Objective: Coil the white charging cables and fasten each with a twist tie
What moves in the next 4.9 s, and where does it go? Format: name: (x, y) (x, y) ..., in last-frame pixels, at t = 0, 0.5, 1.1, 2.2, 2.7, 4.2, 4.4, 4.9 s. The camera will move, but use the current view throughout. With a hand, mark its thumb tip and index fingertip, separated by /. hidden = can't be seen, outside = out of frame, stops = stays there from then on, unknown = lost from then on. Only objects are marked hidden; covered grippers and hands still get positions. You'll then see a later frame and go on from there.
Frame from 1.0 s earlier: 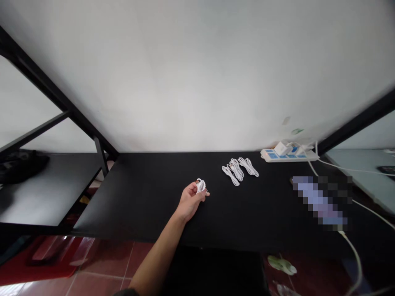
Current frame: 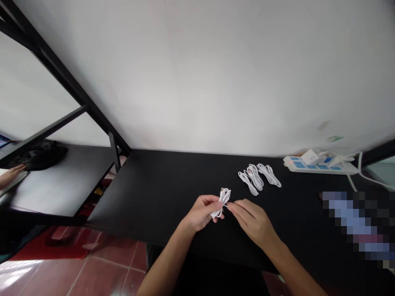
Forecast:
coiled white charging cable: (221, 203) (225, 216) (223, 196) (216, 188) (218, 194) (200, 188) (202, 189) (208, 197)
white twist tie: (226, 206) (230, 209) (224, 204) (222, 193) (222, 200) (219, 180) (220, 181) (200, 163)
left hand: (224, 203)/(226, 204) (230, 214)/(230, 214) (224, 204)/(222, 202) (221, 194)/(215, 193) (219, 195)/(214, 200) (200, 191)/(199, 187) (201, 193)/(202, 190) (207, 201)/(204, 205)
right hand: (233, 209)/(227, 209) (230, 206)/(234, 219) (223, 209)/(228, 214) (222, 195)/(223, 202) (227, 200)/(222, 201) (226, 189)/(224, 192) (226, 189)/(224, 187) (202, 169)/(202, 172)

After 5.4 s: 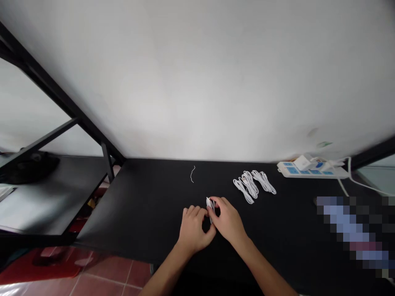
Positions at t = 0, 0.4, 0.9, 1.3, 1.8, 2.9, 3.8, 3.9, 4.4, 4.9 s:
coiled white charging cable: (210, 206) (209, 213) (241, 224) (289, 227) (288, 222) stops
coiled white charging cable: (243, 191) (243, 191) (243, 191) (243, 191) (242, 189) (214, 199) (213, 200) (215, 205) (216, 203) (215, 208)
left hand: (210, 222)/(209, 220) (208, 215)/(205, 213) (225, 227)/(228, 214) (194, 182)/(196, 177) (193, 181)/(194, 173) (216, 203)/(220, 194) (216, 205)/(215, 198) (216, 208)/(217, 201) (217, 206)/(219, 198) (214, 208)/(218, 202)
right hand: (211, 206)/(210, 200) (214, 210)/(209, 212) (238, 221)/(239, 216) (287, 225)/(285, 221) (248, 194)/(249, 197) (219, 206)/(217, 205) (229, 194)/(224, 205) (225, 197)/(223, 212) (220, 205)/(222, 213) (225, 206)/(222, 210)

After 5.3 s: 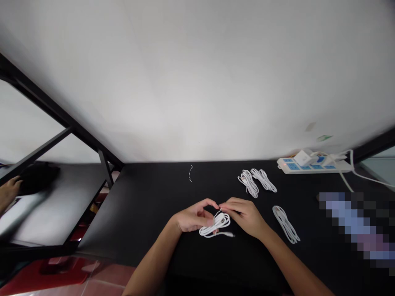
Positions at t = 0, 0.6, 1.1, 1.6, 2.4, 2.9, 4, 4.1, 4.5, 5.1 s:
coiled white charging cable: (215, 225) (215, 224) (211, 218) (209, 216) (267, 224) (273, 223) stops
coiled white charging cable: (249, 184) (249, 184) (249, 184) (249, 184) (249, 184) (247, 183) (206, 200) (206, 201) (209, 204) (210, 208)
white twist tie: (218, 211) (205, 167) (210, 176) (202, 176) stops
left hand: (213, 222)/(220, 211) (218, 228)/(222, 217) (215, 222)/(218, 211) (215, 217)/(216, 207) (218, 207)/(217, 204) (216, 205)/(216, 201) (209, 199)/(209, 196) (210, 201)/(211, 199) (215, 208)/(212, 203) (215, 209)/(215, 208)
right hand: (223, 208)/(216, 208) (211, 173)/(212, 179) (218, 178)/(218, 175) (209, 173)/(208, 171) (265, 223)/(261, 216) (247, 189)/(249, 185) (214, 205)/(213, 208) (215, 204)/(215, 207) (220, 204)/(217, 205) (216, 210)/(220, 217)

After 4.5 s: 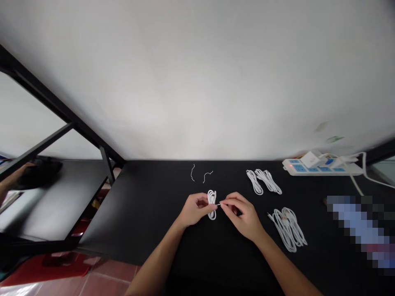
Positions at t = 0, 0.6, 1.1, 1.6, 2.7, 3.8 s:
coiled white charging cable: (212, 205) (213, 209) (212, 208) (218, 210) (211, 198) (212, 199)
left hand: (218, 209)/(215, 204) (218, 210)/(218, 209) (216, 206)/(216, 202) (215, 212)/(211, 206) (214, 200)/(211, 194) (210, 206)/(216, 202)
right hand: (223, 206)/(220, 206) (219, 211)/(222, 219) (222, 212)/(219, 218) (220, 205)/(223, 214) (221, 208)/(216, 209) (229, 206)/(225, 207)

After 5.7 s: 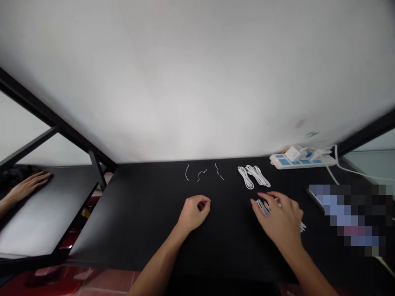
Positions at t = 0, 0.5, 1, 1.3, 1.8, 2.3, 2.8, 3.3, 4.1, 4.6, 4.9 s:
coiled white charging cable: (246, 178) (239, 182) (204, 196) (208, 201) (206, 206) (210, 208) (209, 200) (209, 210) (199, 219) (198, 201) (205, 202)
white twist tie: hidden hidden hidden (216, 203) (212, 206) (215, 207) (215, 202) (215, 208) (213, 210) (229, 175) (232, 167)
left hand: (209, 203)/(213, 204) (211, 204)/(214, 204) (208, 194)/(210, 187) (213, 203)/(216, 198) (212, 202)/(214, 201) (217, 210)/(215, 209) (214, 204)/(212, 197) (215, 209)/(216, 207) (198, 216)/(209, 221) (202, 196)/(207, 196) (209, 200)/(211, 198)
right hand: (256, 199)/(260, 195) (246, 187)/(246, 187) (216, 201)/(216, 202) (217, 197)/(218, 209) (218, 207)/(213, 210) (218, 206)/(216, 209) (216, 201)/(216, 208) (221, 207)/(217, 211) (217, 210)/(219, 216) (239, 184)/(239, 187) (236, 180)/(236, 181)

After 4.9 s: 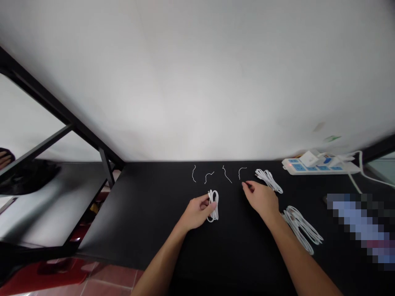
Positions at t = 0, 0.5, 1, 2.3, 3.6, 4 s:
coiled white charging cable: (213, 206) (236, 212) (269, 217) (290, 225) stops
coiled white charging cable: (266, 179) (266, 179) (266, 179) (229, 202) (217, 209) (217, 207)
left hand: (217, 204)/(218, 202) (214, 199)/(217, 201) (217, 201)/(219, 203) (223, 208)/(224, 197) (220, 212)/(218, 205) (220, 210)/(220, 204)
right hand: (245, 184)/(245, 185) (240, 217)/(243, 221) (265, 219)/(263, 216) (233, 206)/(234, 208) (222, 209)/(224, 216) (225, 201)/(223, 215)

